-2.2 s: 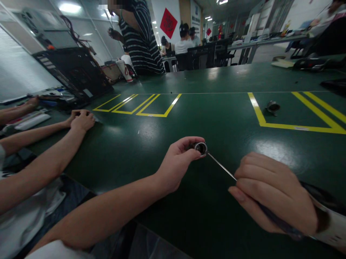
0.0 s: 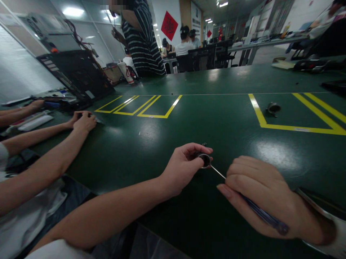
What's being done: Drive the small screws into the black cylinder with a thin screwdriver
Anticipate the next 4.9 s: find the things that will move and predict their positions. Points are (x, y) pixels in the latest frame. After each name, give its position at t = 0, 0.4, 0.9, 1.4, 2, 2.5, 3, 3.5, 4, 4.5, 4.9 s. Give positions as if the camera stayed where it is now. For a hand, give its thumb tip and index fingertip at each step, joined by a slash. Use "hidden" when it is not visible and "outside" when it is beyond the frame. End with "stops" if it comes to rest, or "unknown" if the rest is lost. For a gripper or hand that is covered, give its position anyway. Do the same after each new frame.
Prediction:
black cylinder with silver rim: (203, 160) (211, 176) (217, 186) (214, 170) (205, 158) (204, 161) (204, 161) (205, 161) (205, 162) (216, 173) (234, 193)
thin purple-handled screwdriver: (246, 199) (266, 154) (233, 144) (246, 148) (278, 190) (250, 204) (250, 206) (250, 206) (248, 205) (242, 142) (231, 145)
small dark screw: hidden (203, 144) (203, 144) (220, 155) (207, 159) hidden hidden hidden hidden hidden hidden
left hand: (210, 160)/(212, 154) (217, 178)/(224, 174) (215, 195)/(236, 189) (218, 177)/(219, 162) (210, 161)/(209, 150) (210, 161)/(210, 153) (210, 161)/(212, 152) (210, 161)/(213, 153) (210, 159)/(214, 153) (222, 183)/(222, 162) (236, 206)/(237, 178)
right hand: (223, 184)/(226, 197) (246, 146)/(239, 155) (220, 139)/(217, 146) (224, 143)/(230, 159) (250, 173)/(237, 187) (230, 185)/(225, 194) (229, 185)/(224, 196) (229, 186)/(223, 197) (228, 185)/(223, 197) (230, 139)/(224, 142) (218, 141)/(213, 146)

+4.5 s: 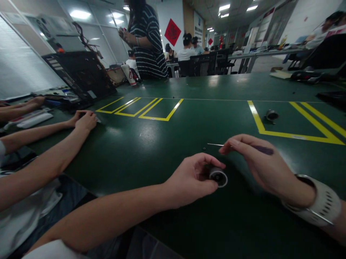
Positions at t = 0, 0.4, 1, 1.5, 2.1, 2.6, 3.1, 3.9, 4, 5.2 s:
black cylinder with silver rim: (217, 177) (235, 197) (213, 156) (208, 157) (208, 162) (206, 165) (199, 148) (197, 122) (195, 123) (196, 127)
thin purple-handled screwdriver: (243, 147) (232, 149) (243, 154) (262, 183) (252, 196) (252, 200) (261, 175) (223, 122) (220, 126) (218, 130)
small dark screw: (204, 147) (204, 147) (207, 152) (210, 157) hidden hidden hidden hidden hidden hidden
left hand: (223, 187)/(224, 166) (238, 209)/(238, 182) (214, 157)/(213, 149) (213, 163)/(213, 149) (210, 164)/(217, 153) (207, 162)/(216, 155) (208, 158)/(207, 136) (207, 127)/(201, 123) (206, 128)/(200, 125) (204, 130)/(199, 130)
right hand: (231, 143)/(225, 147) (219, 145)/(214, 150) (227, 149)/(226, 160) (243, 172)/(229, 178) (233, 180)/(230, 194) (232, 183)/(225, 195) (240, 164)/(228, 169) (214, 118)/(214, 124) (211, 124)/(210, 125) (220, 126)/(216, 131)

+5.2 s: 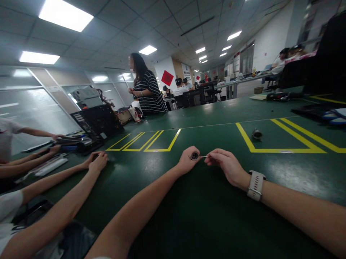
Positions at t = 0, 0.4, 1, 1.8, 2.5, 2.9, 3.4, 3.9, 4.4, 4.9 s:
right hand: (211, 153)/(209, 158) (208, 157)/(206, 162) (208, 157)/(206, 163) (208, 157)/(207, 162) (210, 155)/(209, 159) (212, 153)/(210, 156) (212, 153)/(211, 157) (213, 154)/(212, 158) (217, 151)/(216, 157) (212, 153)/(209, 158)

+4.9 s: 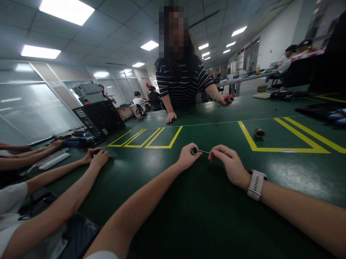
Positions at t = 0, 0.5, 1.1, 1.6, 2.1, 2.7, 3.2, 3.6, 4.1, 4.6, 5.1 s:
left hand: (202, 154)/(198, 152) (201, 155)/(199, 156) (201, 155)/(199, 156) (202, 156)/(200, 156) (200, 156)/(200, 157) (202, 155)/(200, 156) (201, 156)/(200, 156) (198, 154)/(198, 155) (201, 155)/(199, 155) (201, 160)/(202, 158) (197, 157)/(200, 155)
right hand: (213, 150)/(210, 156) (207, 158)/(204, 161) (212, 151)/(209, 155) (214, 150)/(211, 153) (212, 152)/(209, 156) (213, 151)/(210, 154) (214, 150)/(211, 153) (216, 150)/(214, 154) (215, 152)/(213, 156) (219, 150)/(217, 155) (209, 155)/(207, 161)

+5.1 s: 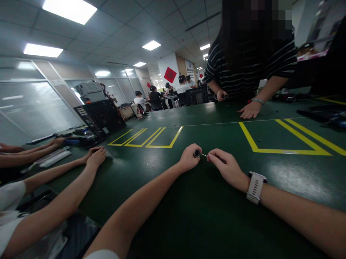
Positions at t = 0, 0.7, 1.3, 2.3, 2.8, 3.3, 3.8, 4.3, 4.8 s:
right hand: (210, 155)/(208, 161) (205, 161)/(203, 165) (211, 154)/(208, 159) (213, 151)/(211, 155) (210, 154)/(208, 161) (214, 149)/(211, 153) (210, 152)/(208, 158) (213, 149)/(211, 153) (214, 148)/(213, 153)

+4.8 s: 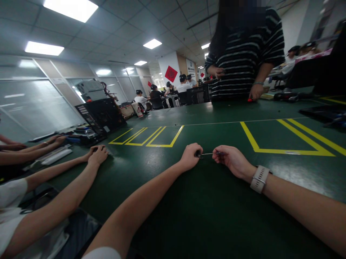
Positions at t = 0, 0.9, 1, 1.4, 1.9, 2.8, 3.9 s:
black cylinder with silver rim: (198, 153) (193, 151) (194, 154) (196, 154) (191, 158) (190, 154) hidden
thin purple-handled screwdriver: (215, 154) (217, 148) (219, 149) (217, 151) (207, 149) (192, 145) (263, 126)
left hand: (198, 154)/(201, 156) (202, 158)/(198, 151) (204, 162)/(198, 154) (205, 159)/(201, 152) (188, 141)/(191, 143) (184, 140)/(184, 141) (187, 142)/(187, 142)
right hand: (216, 148)/(214, 152) (216, 146)/(213, 146) (214, 149)/(212, 148) (210, 157)/(209, 151) (198, 157)/(199, 150) (193, 157)/(190, 156) (254, 133)/(255, 135)

